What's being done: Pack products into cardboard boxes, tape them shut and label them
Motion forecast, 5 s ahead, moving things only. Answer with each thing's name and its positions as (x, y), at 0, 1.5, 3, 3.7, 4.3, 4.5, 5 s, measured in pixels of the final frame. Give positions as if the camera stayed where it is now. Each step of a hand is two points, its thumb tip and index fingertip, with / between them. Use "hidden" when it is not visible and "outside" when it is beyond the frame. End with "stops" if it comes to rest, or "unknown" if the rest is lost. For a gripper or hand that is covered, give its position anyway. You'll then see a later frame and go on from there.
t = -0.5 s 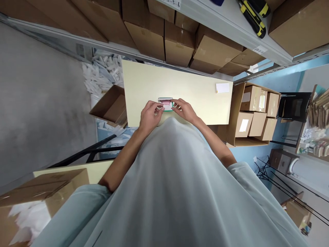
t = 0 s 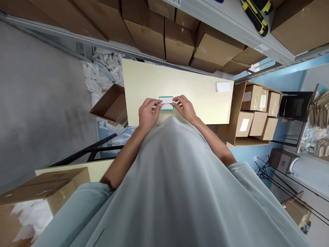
right hand: (170, 102)/(171, 102) (165, 99)/(167, 97) (172, 103)/(170, 101) (171, 105)/(170, 97) (169, 100)/(168, 96) (171, 97)/(169, 93) (172, 98)/(170, 93)

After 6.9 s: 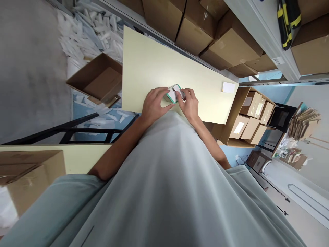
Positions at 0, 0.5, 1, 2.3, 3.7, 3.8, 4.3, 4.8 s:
small green and pink product box: (174, 94) (174, 95) (175, 96) (172, 96) (172, 100) stops
left hand: (174, 103)/(172, 90) (176, 102)/(172, 86) (175, 104)/(177, 93) (169, 94)/(169, 87) (169, 98)/(167, 93) (171, 98)/(169, 94) (169, 101)/(167, 95) (165, 105)/(169, 103)
right hand: (175, 92)/(175, 89) (175, 93)/(176, 89) (177, 96)/(177, 90) (174, 96)/(171, 93) (178, 96)/(180, 99) (178, 96)/(180, 100) (177, 95)/(177, 98) (176, 92)/(176, 96)

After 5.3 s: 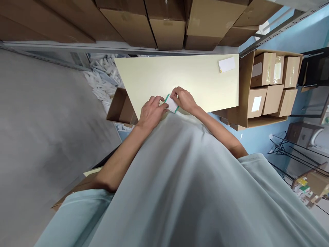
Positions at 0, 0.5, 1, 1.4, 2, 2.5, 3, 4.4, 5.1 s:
small green and pink product box: (172, 104) (172, 106) (168, 107) (168, 107) (169, 110) (162, 112) (160, 109) (160, 101) (148, 93)
left hand: (167, 109)/(169, 109) (167, 111)/(169, 109) (164, 113)/(167, 114) (166, 108)/(169, 103) (168, 106)/(170, 106) (162, 107)/(164, 108) (161, 102)/(163, 102) (170, 106)/(158, 94) (144, 93)/(154, 94)
right hand: (170, 95)/(171, 98) (171, 97)/(170, 99) (172, 102)/(170, 104) (170, 102)/(169, 104) (173, 102)/(171, 103) (168, 104)/(167, 108) (165, 101)/(165, 104) (173, 94)/(175, 97) (157, 76)/(155, 67)

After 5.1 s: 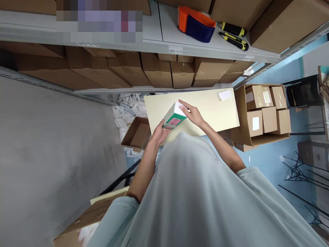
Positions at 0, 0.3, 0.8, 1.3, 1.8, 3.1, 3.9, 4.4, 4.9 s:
small green and pink product box: (175, 116) (171, 121) (176, 124) (180, 125) (182, 118) (159, 109) (159, 107) stops
left hand: (164, 119)/(171, 119) (167, 123)/(170, 121) (169, 127)/(167, 127) (181, 135)/(176, 126) (175, 124)/(182, 125) (155, 116)/(155, 117) unknown
right hand: (179, 106)/(176, 101) (165, 124)/(163, 111) (177, 120)/(183, 120) (183, 112)/(189, 116) (186, 103)/(187, 104) (161, 98)/(157, 97) (156, 222)/(156, 222) outside outside

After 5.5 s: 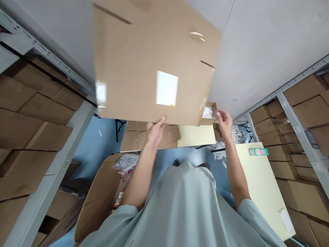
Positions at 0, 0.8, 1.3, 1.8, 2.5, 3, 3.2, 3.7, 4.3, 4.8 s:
brown cardboard carton with white label: (154, 62) (264, 163) (293, 191) (292, 185) (297, 184) (297, 186) (297, 186) (294, 187) (289, 184) (289, 181)
left hand: (165, 116)/(160, 117) (253, 144)/(250, 139) (291, 159)/(287, 163) (298, 163)/(290, 160) (293, 160)/(289, 158) (297, 169)/(292, 165) (299, 173)/(292, 168) (299, 164)/(294, 157) (293, 172)/(289, 161) (295, 170)/(290, 161)
right hand: (218, 113)/(218, 110) (320, 213)/(304, 206) (317, 224)/(306, 217) outside/(319, 224) outside outside/(328, 209) outside outside/(318, 209) outside/(320, 212) (322, 211)/(316, 213)

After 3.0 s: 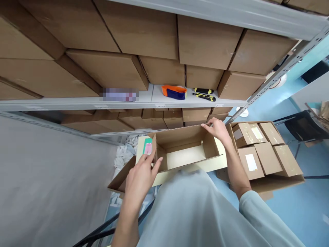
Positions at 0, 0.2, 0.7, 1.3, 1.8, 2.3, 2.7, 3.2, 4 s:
brown cardboard carton with white label: (185, 148) (185, 150) (185, 156) (184, 151) (181, 153) (181, 152) (180, 154) stops
left hand: (159, 159)/(158, 152) (166, 155)/(163, 150) (155, 147)/(147, 140) (170, 146)/(159, 136) (167, 146)/(158, 137) (166, 143)/(159, 135) (163, 145)/(159, 136) (158, 123)/(154, 113) (160, 112)/(159, 104)
right hand: (201, 124)/(205, 127) (201, 126)/(202, 122) (209, 137)/(205, 138) (207, 134)/(208, 127) (206, 140)/(209, 131) (204, 137)/(209, 128) (204, 142)/(208, 133) (191, 120)/(192, 115) (174, 96)/(175, 91)

